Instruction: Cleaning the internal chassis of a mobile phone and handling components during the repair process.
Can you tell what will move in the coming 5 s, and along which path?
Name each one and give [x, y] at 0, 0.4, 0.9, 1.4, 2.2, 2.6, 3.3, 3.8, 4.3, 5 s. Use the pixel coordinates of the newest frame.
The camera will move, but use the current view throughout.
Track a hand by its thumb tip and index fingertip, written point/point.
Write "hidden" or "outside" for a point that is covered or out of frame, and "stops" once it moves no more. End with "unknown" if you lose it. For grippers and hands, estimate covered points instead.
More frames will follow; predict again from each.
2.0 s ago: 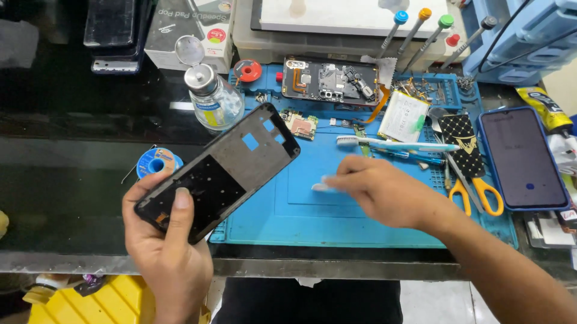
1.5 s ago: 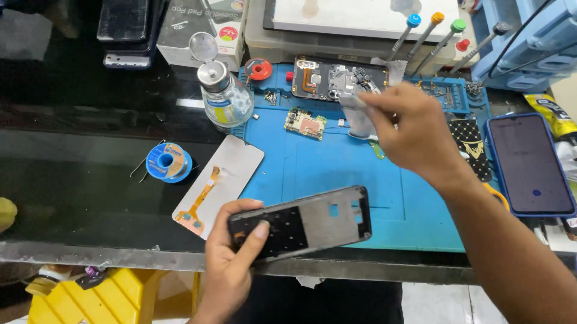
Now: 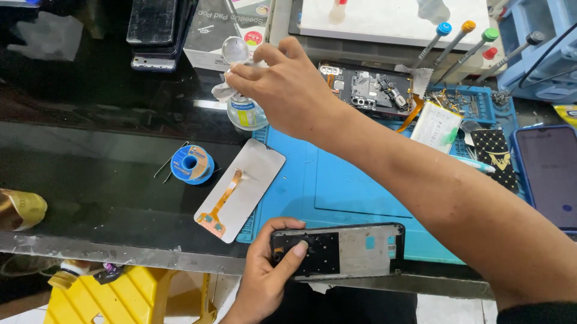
black and silver phone chassis frame: [337, 252] [337, 251] [336, 281] [329, 291] [309, 294] [270, 294] [278, 172] [321, 120] [346, 109] [334, 98]
small white cleaning cloth: [225, 88] [234, 91] [368, 182] [340, 183] [382, 155] [351, 161] [344, 165] [370, 162] [364, 183] [348, 201]
left hand: [303, 243]/[302, 228] [302, 244]/[302, 227] [294, 261]/[294, 247] [286, 274]/[286, 256] [265, 279]/[264, 260] [223, 283]/[221, 259] [241, 183]/[228, 167] [283, 127]/[271, 110] [317, 104]/[309, 86] [302, 99]/[295, 81]
right hand: [264, 88]/[231, 76] [258, 78]/[235, 77] [366, 212]/[363, 182] [344, 226]/[332, 178] [363, 208]/[369, 154] [353, 205]/[341, 171] [337, 222]/[336, 172] [351, 212]/[351, 171] [367, 198]/[356, 181] [360, 222]/[351, 199]

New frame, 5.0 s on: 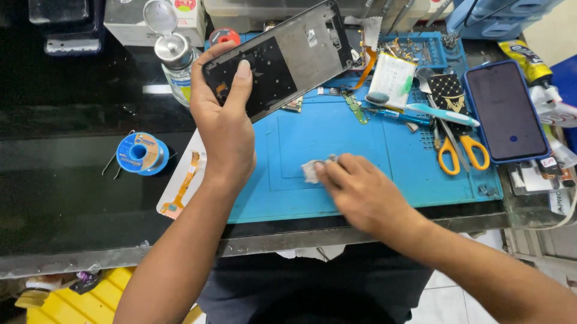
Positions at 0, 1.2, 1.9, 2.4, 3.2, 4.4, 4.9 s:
black and silver phone chassis frame: [278, 62] [290, 68] [290, 71] [306, 85] [321, 127] [321, 136] [325, 137]
small white cleaning cloth: [315, 169] [344, 178] [299, 190] [398, 150] [409, 108] [162, 53] [264, 54]
left hand: [243, 67]/[232, 48] [258, 69]/[246, 51] [254, 72]/[243, 55] [277, 73]/[274, 55] [299, 113]/[298, 100] [294, 119]/[299, 108] [292, 120]/[296, 114]
right hand: [329, 188]/[317, 167] [364, 193]/[343, 175] [332, 196]/[305, 184] [412, 157]/[399, 147] [415, 107]/[401, 110] [208, 49]/[166, 48] [277, 51]/[247, 46]

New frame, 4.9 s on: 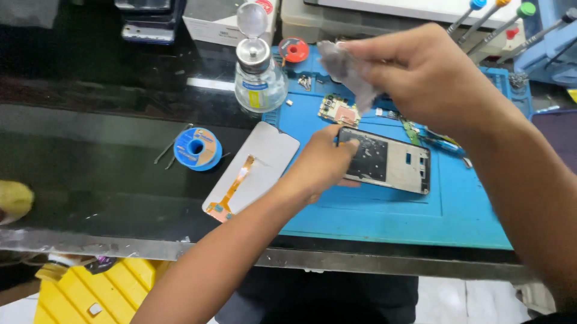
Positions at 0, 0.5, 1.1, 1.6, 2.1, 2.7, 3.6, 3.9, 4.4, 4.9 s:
black and silver phone chassis frame: [383, 161] [381, 160] [377, 162] [361, 166] [382, 165] [386, 167] [386, 165] [386, 166] [386, 168] [388, 172]
small white cleaning cloth: [347, 72] [373, 166] [384, 155] [356, 143] [397, 147] [426, 156] [404, 180] [391, 181] [420, 160] [421, 166]
left hand: [354, 139]/[353, 133] [345, 133]/[360, 145] [345, 131]/[363, 141] [345, 133]/[363, 142] [343, 136]/[360, 144] [344, 136]/[360, 140] [343, 136]/[360, 149] [342, 137]/[354, 151] [341, 138]/[357, 152] [374, 163]/[347, 130]
right hand: [363, 72]/[331, 62] [411, 180]/[370, 169] [419, 185]/[384, 156] [390, 177]/[364, 147] [425, 183]/[391, 148] [456, 191]/[418, 158] [423, 214]/[404, 181] [387, 230]/[390, 182] [401, 210]/[418, 165] [408, 210]/[416, 166]

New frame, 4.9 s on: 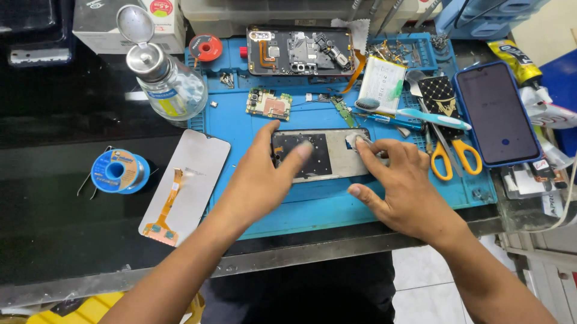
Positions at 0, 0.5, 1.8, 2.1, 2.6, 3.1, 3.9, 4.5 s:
black and silver phone chassis frame: [323, 155] [320, 160] [326, 161] [326, 161] [327, 161] [313, 169] [311, 172] [316, 163]
small white cleaning cloth: [358, 142] [361, 135] [379, 172] [345, 177] [358, 142] [331, 150] [316, 150] [332, 174]
left hand: [302, 150]/[278, 120] [313, 194]/[278, 136] [314, 194]/[284, 141] [313, 196]/[284, 141] [314, 197]/[283, 141] [314, 200]/[282, 141] [311, 201]/[283, 146] [318, 196]/[282, 133]
right hand: [352, 188]/[355, 143] [343, 192]/[357, 143] [371, 218]/[370, 167] [346, 237]/[332, 189] [342, 201]/[334, 143] [323, 217]/[306, 161] [314, 211]/[293, 161] [343, 181]/[325, 173]

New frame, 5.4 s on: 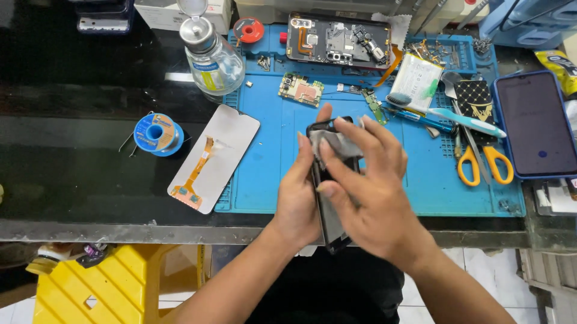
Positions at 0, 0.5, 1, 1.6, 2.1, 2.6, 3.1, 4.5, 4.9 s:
black and silver phone chassis frame: [330, 198] [319, 152] [299, 129] [285, 108] [366, 89] [312, 68] [311, 74] [312, 60] [312, 60]
small white cleaning cloth: [334, 144] [333, 184] [414, 165] [413, 182] stops
phone display panel with orange flex cable: [214, 158] [214, 158] [214, 158] [214, 158] [214, 158] [214, 158] [224, 151] [337, 97] [331, 144]
left hand: [298, 133]/[326, 107] [276, 114]/[304, 91] [273, 80]/[276, 52] [284, 66]/[279, 54] [278, 104]/[250, 76] [220, 156]/[200, 148] [245, 184]/[185, 129] [310, 108]/[261, 52] [312, 143]/[304, 142]
right hand: [331, 189]/[321, 155] [312, 236]/[315, 197] [426, 156]/[426, 138] [420, 159]/[423, 147] [386, 113]/[384, 81] [328, 86]/[330, 67] [334, 90]/[341, 63] [388, 97]/[385, 91] [383, 140]/[376, 129]

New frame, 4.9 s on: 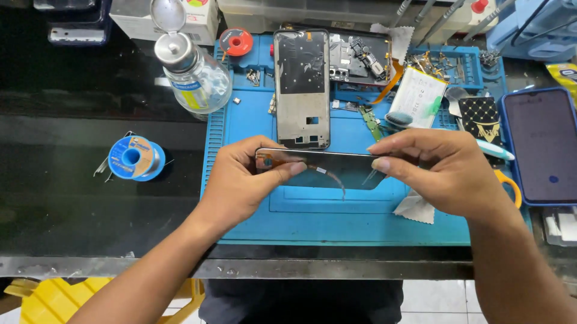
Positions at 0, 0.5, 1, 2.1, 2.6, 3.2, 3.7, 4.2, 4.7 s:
right hand: [380, 164]/[372, 152] [378, 152]/[378, 159] [403, 171]/[382, 157] [386, 161]/[378, 147] [366, 158]/[363, 152] [360, 153]/[373, 152] [360, 146]/[369, 147] [414, 130]/[419, 141] [379, 186]/[361, 152]

